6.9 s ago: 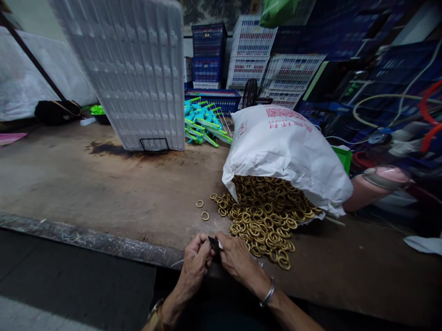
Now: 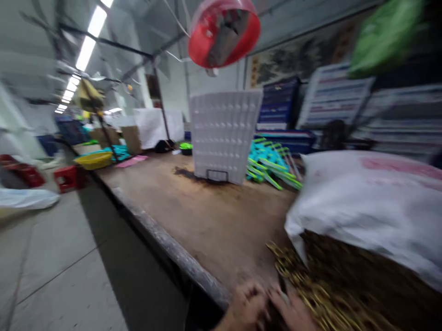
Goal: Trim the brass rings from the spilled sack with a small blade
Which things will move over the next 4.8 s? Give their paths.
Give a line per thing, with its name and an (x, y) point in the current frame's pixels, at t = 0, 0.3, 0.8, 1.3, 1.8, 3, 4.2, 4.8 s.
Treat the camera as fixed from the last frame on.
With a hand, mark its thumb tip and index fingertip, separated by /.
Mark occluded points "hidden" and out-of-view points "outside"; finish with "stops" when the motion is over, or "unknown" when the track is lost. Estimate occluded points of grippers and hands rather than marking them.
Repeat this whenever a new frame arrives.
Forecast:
small blade with white-wrapped handle: (282, 286) (291, 291) (288, 304) (270, 309) (273, 278) (288, 294) (291, 300) (272, 308)
handful of brass rings: hidden (267, 310) (261, 306) (263, 303) (253, 324) (261, 297) (265, 306) (252, 300)
left hand: (266, 291)/(269, 302) (272, 295)/(268, 307) (266, 290)/(262, 300) (269, 298)/(264, 309) (258, 300)/(256, 312) (264, 285)/(264, 291) (270, 294)/(266, 304) (265, 296)/(260, 306)
right hand: (263, 285)/(265, 295) (273, 288)/(276, 307) (277, 297)/(273, 307) (275, 316)/(267, 308) (288, 291)/(281, 285) (277, 287)/(275, 294) (280, 293)/(279, 308) (285, 321)/(271, 310)

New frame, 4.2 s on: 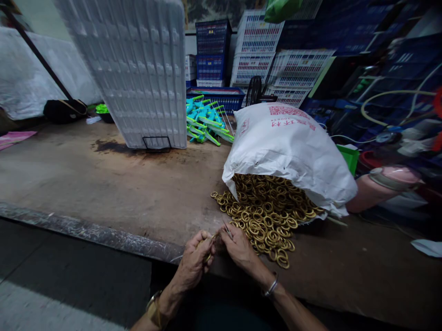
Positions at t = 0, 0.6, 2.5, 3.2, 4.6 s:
small blade with white-wrapped handle: (228, 231) (216, 243) (232, 226) (239, 232) (223, 242)
handful of brass rings: (210, 246) (200, 248) hidden (225, 237) (213, 244)
left hand: (212, 237)/(210, 244) (208, 241)/(206, 249) (222, 255)/(224, 251) (227, 239)/(229, 244) (215, 238)/(216, 245)
right hand: (220, 230)/(220, 240) (224, 246)/(216, 244) (243, 234)/(232, 227) (228, 231)/(231, 243) (232, 250)/(222, 245)

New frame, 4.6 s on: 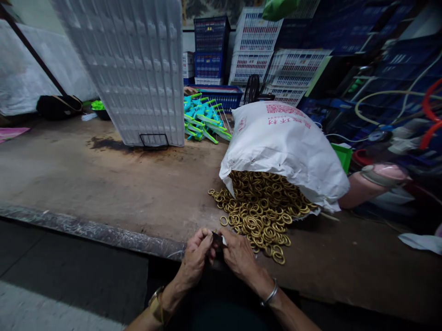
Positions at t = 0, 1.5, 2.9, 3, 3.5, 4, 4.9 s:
small blade with white-wrapped handle: (220, 238) (216, 214) (221, 224) (222, 227) (210, 233) (208, 210) (202, 200)
handful of brass rings: (209, 239) hidden (208, 232) (208, 232) (201, 233) (198, 247) (191, 250)
left hand: (212, 233)/(212, 240) (205, 227)/(205, 228) (209, 228)/(208, 239) (207, 227)/(207, 237) (206, 227)/(204, 235) (199, 240)/(198, 249) (195, 231)/(197, 237)
right hand: (229, 246)/(218, 241) (223, 220)/(219, 216) (214, 224)/(214, 231) (216, 225)/(214, 231) (221, 239)/(213, 236) (217, 215)/(213, 212) (212, 202)/(207, 201)

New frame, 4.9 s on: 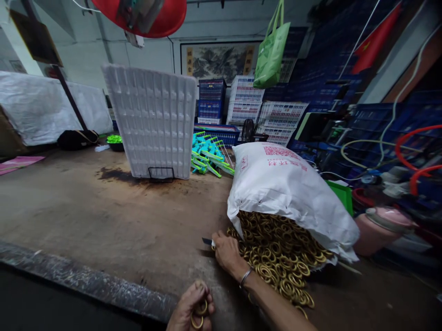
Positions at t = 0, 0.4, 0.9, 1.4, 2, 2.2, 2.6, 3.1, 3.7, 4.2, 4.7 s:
small blade with white-wrapped handle: (209, 242) (225, 250) (224, 261) (228, 268) (223, 279) (215, 289) (214, 282) (209, 252) (211, 255) (231, 254) (218, 251)
handful of brass rings: (200, 313) (206, 296) (213, 279) (212, 283) (210, 289) (207, 292) (205, 293) (198, 319) (196, 307) (197, 313) (195, 315)
left hand: (205, 285)/(206, 293) (208, 276)/(207, 271) (216, 285)/(219, 277) (216, 286)/(218, 292) (211, 283)/(212, 295) (209, 283)/(210, 294) (208, 286)/(209, 301) (206, 289)/(207, 296) (202, 283)/(201, 287) (205, 290)/(204, 284) (205, 289)/(204, 285)
right hand: (219, 245)/(214, 243) (218, 257)/(216, 258) (216, 282)/(217, 278) (216, 272)/(218, 285) (223, 284)/(218, 289) (226, 296)/(215, 292) (227, 284)/(220, 281) (216, 255)/(214, 251) (220, 260)/(216, 255) (231, 256)/(225, 256) (222, 257)/(221, 252)

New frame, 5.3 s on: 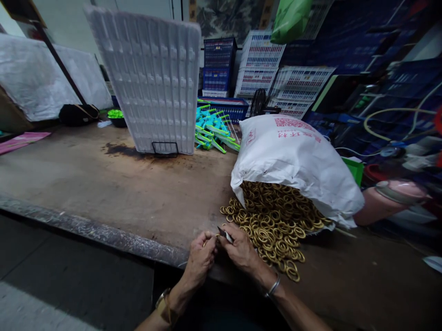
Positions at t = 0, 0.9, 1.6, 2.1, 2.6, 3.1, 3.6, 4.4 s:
small blade with white-wrapped handle: (224, 234) (236, 239) (224, 245) (222, 224) (219, 228) (227, 239) (228, 235) (219, 245)
handful of brass rings: (215, 239) (224, 245) (219, 246) (204, 266) (203, 260) (209, 249) (211, 248) (212, 246)
left hand: (217, 235)/(216, 240) (225, 241)/(223, 249) (221, 241)/(219, 252) (209, 245)/(211, 254) (208, 242)/(207, 246) (220, 241)/(217, 247) (218, 242)/(217, 249) (214, 240)/(214, 249)
right hand: (221, 236)/(220, 240) (230, 236)/(229, 245) (233, 253)/(222, 247) (227, 231)/(227, 224) (229, 233)/(224, 227) (219, 237)/(218, 242) (220, 235)/(221, 244) (228, 252)/(219, 249)

